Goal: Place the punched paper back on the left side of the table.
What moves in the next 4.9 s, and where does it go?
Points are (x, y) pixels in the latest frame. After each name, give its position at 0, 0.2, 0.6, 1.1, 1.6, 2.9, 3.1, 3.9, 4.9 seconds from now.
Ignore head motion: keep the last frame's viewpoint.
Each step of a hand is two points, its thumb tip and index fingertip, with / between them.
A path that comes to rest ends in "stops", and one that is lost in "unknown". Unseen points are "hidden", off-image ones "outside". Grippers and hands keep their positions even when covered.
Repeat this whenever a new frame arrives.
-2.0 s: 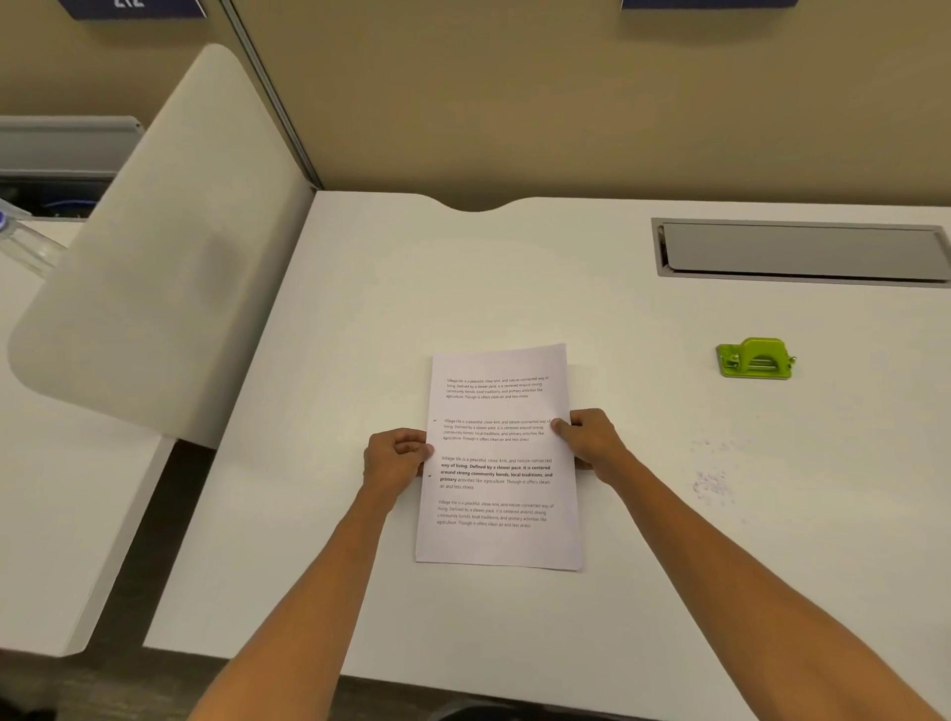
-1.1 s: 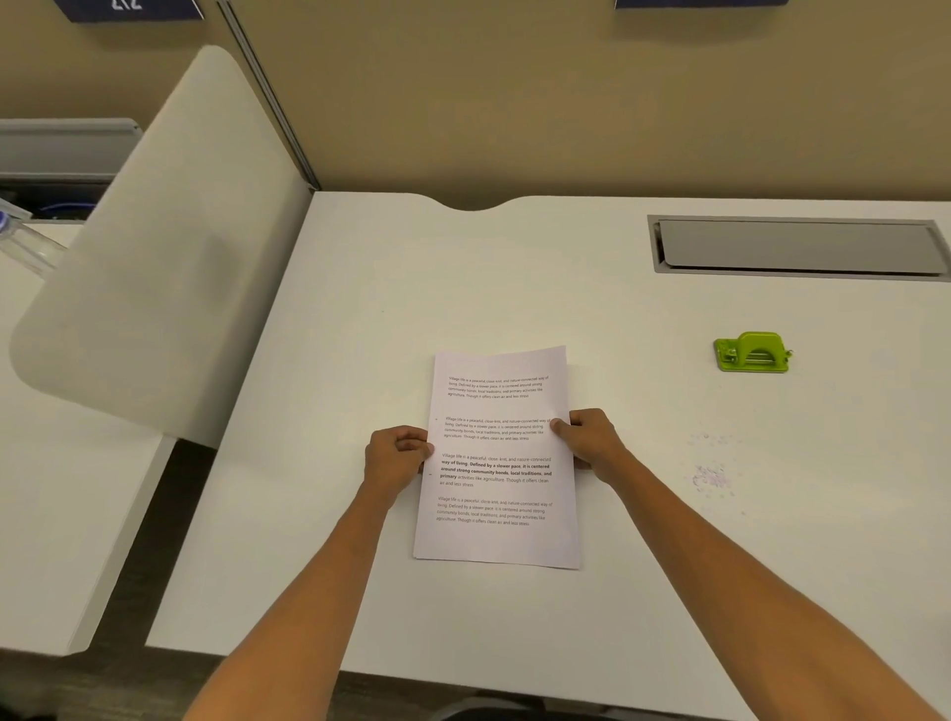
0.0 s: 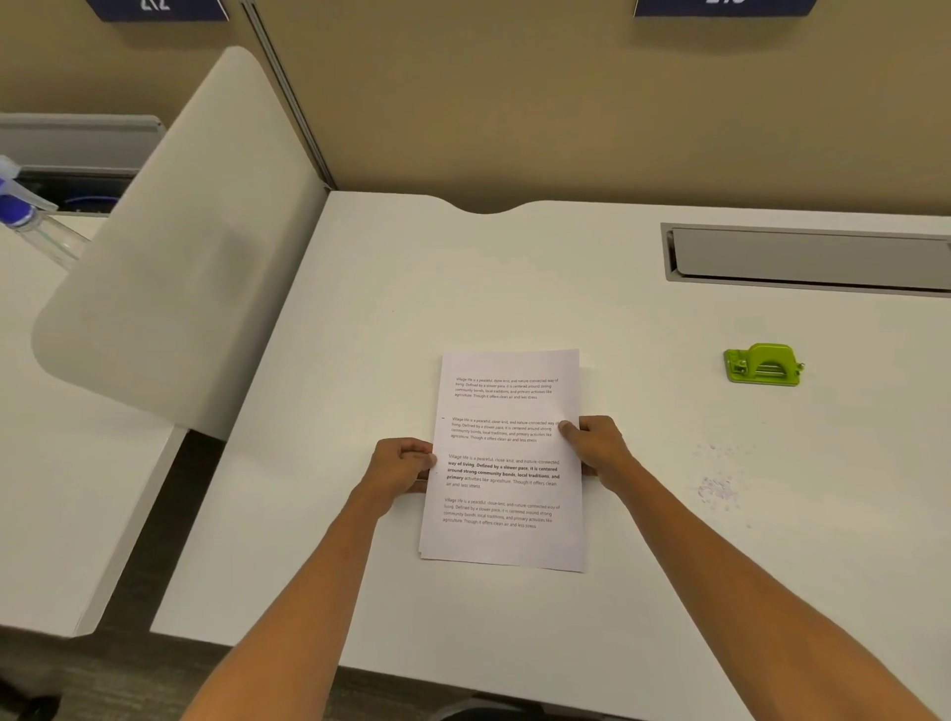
stack of punched printed paper: (505, 459) (506, 458) (509, 458) (518, 457) (543, 451) (562, 450) stops
left hand: (433, 462)/(435, 456) (435, 461)/(432, 459) (435, 457)/(438, 460) (440, 455)/(452, 449) (470, 458)/(471, 447) (484, 451)/(493, 444) (484, 456)/(496, 446) (489, 451)/(492, 443) (488, 458)/(493, 438)
right hand: (562, 424)/(568, 441) (563, 424)/(568, 442) (564, 423)/(569, 440) (570, 421)/(575, 439) (594, 416)/(587, 431) (611, 412)/(601, 425) (614, 412)/(604, 424) stops

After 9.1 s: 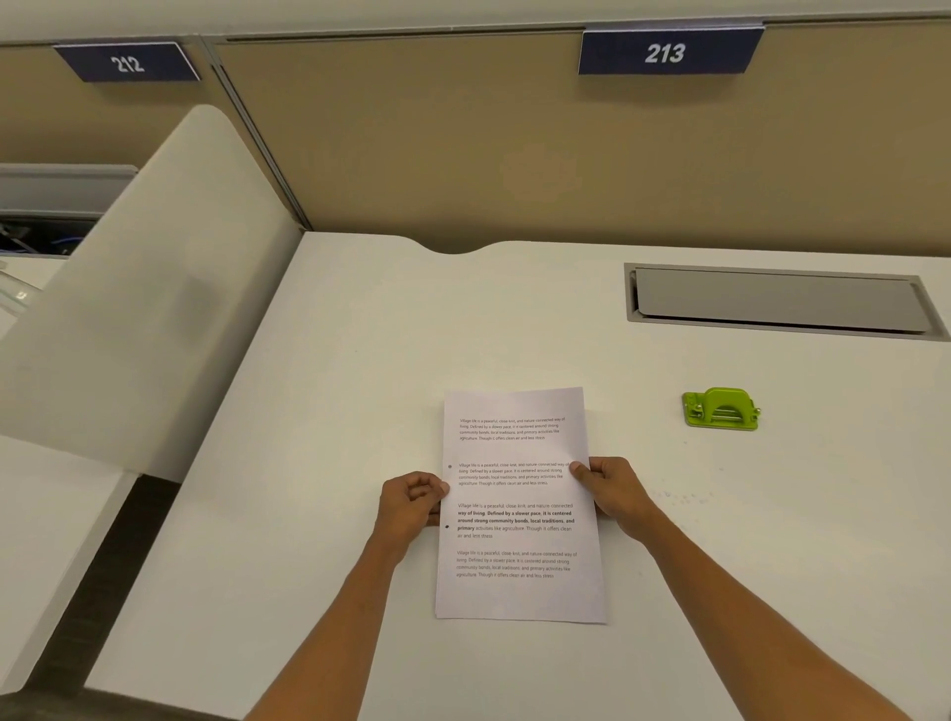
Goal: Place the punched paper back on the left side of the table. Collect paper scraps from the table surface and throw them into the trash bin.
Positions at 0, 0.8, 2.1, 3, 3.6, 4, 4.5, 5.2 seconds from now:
stack of punched printed paper: (519, 504) (512, 506) (462, 504) (462, 501) (457, 494) stops
left hand: (446, 492)/(444, 495) (442, 491)/(439, 493) (392, 481)/(389, 481) (396, 454)/(390, 458) (516, 484)/(509, 459) (541, 552)/(535, 524) (533, 554)/(528, 498) (549, 543)/(525, 474)
right hand: (571, 465)/(567, 480) (566, 467)/(564, 485) (527, 473)/(528, 481) (559, 461)/(563, 474) (659, 504)/(669, 493) (634, 519)/(648, 489) (622, 515)/(634, 485) (587, 524)/(597, 484)

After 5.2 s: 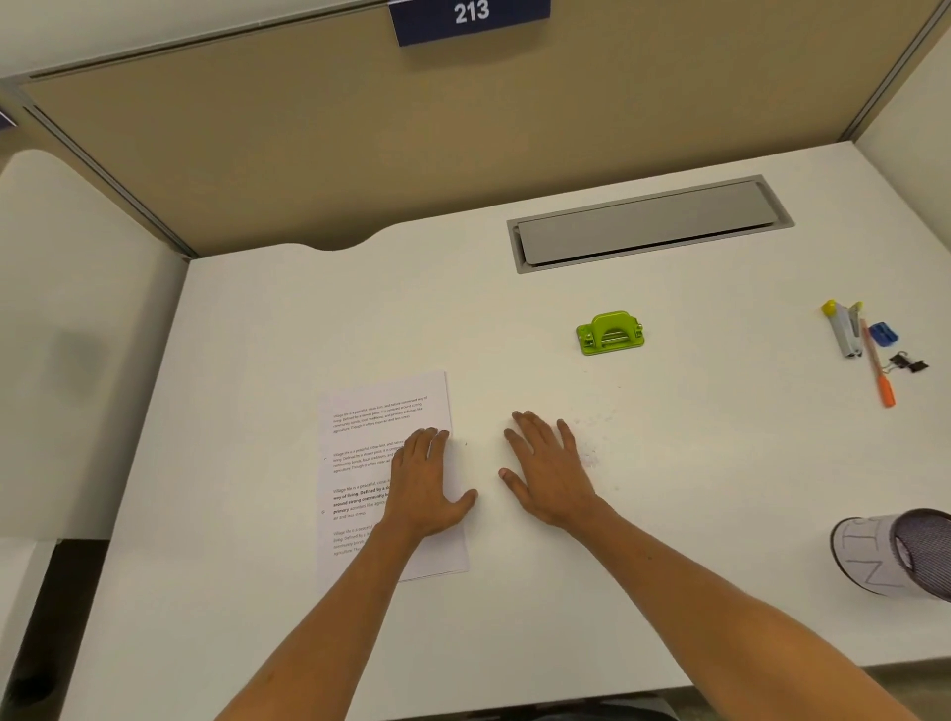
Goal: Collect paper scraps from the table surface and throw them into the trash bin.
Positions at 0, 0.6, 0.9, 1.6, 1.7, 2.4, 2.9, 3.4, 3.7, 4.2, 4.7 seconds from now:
small white paper scraps: (591, 461) (591, 461) (591, 461) (591, 461) (591, 461) (591, 461) (591, 461) (601, 430) (606, 412) hidden hidden
left hand: (474, 492)/(443, 436) (478, 437)/(467, 390) (507, 436)/(502, 394) (556, 392)/(547, 357) (568, 376)/(558, 339) (591, 353)/(570, 315) (579, 352)/(558, 320) (556, 385)/(544, 353) (558, 386)/(547, 355) (558, 385)/(551, 360) (554, 366)/(560, 357)
right hand: (505, 466)/(511, 429) (503, 474)/(528, 431) (535, 470)/(569, 430) (562, 421)/(585, 388) (586, 406)/(600, 377) (654, 371)/(653, 343) (643, 385)/(653, 356) (554, 465)/(569, 418) (548, 494)/(554, 435) (595, 478)/(598, 416) (606, 463)/(594, 409)

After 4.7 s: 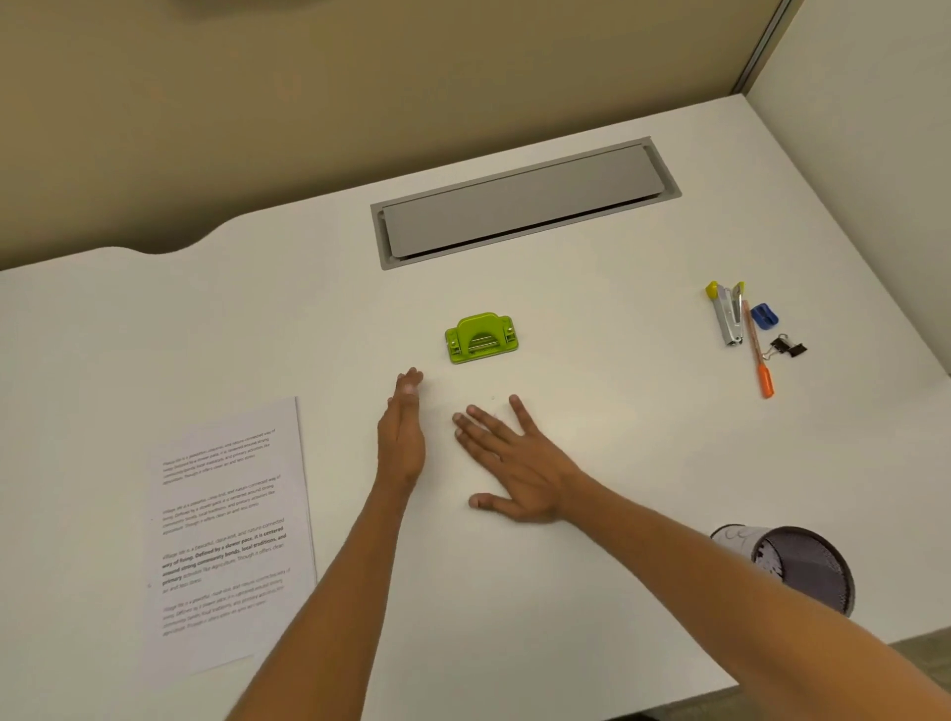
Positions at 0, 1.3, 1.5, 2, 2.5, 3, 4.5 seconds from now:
small white paper scraps: hidden (488, 446) (465, 451) (455, 439) (416, 457) (414, 469) (441, 461)
left hand: (407, 389)/(421, 373) (395, 403)/(468, 400) (416, 394)/(498, 396) (419, 379)/(490, 384) (366, 407)/(439, 393) (356, 422)/(438, 405) (379, 408)/(477, 392)
right hand: (473, 495)/(463, 430) (494, 436)/(481, 428) (477, 436)/(460, 425) (470, 424)/(460, 406) (499, 472)/(539, 420) (530, 467)/(507, 450) (564, 477)/(565, 447)

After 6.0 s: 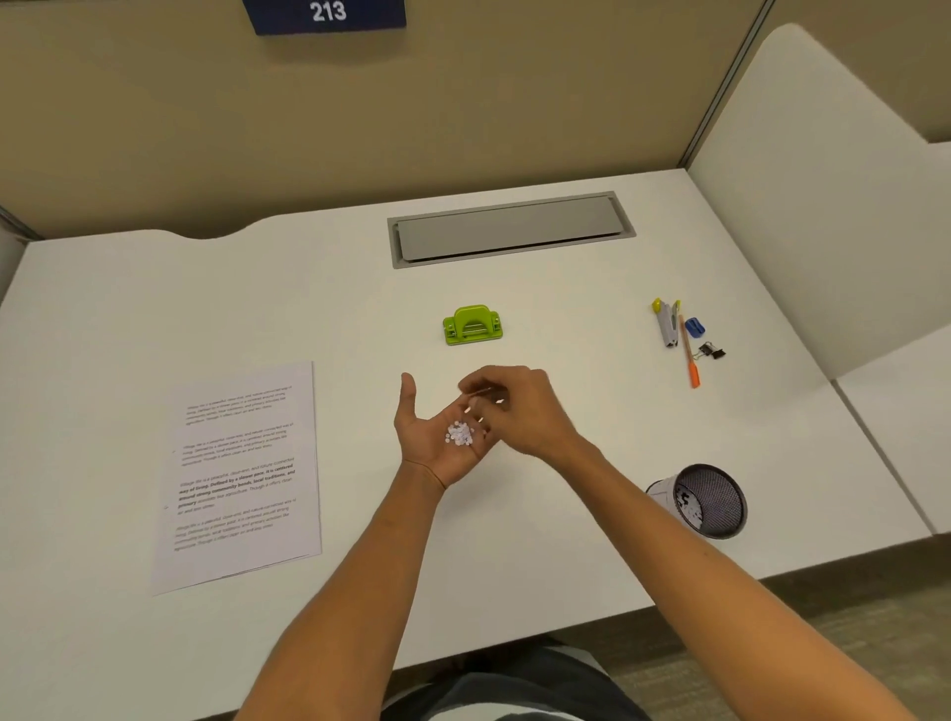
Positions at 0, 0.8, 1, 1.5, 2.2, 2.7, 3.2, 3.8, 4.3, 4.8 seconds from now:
small white paper scraps: (459, 433) (419, 456) (431, 456) (475, 456) (444, 430) (415, 454) (413, 457) (455, 444) (434, 447) (433, 465)
left hand: (423, 369)/(498, 382) (371, 406)/(447, 403) (381, 405)/(460, 402) (425, 403)/(500, 402) (421, 384)/(476, 373) (393, 407)/(447, 399) (393, 411)/(448, 406) (415, 379)/(501, 394) (394, 387)/(471, 393) (392, 406)/(466, 409)
right hand: (484, 403)/(464, 390) (545, 446)/(524, 439) (549, 450)/(523, 432) (501, 425)/(489, 424) (529, 372)/(532, 368) (536, 486)/(515, 442) (529, 468)/(505, 448) (474, 427)/(463, 416) (577, 453)/(570, 442) (513, 458)/(520, 443)

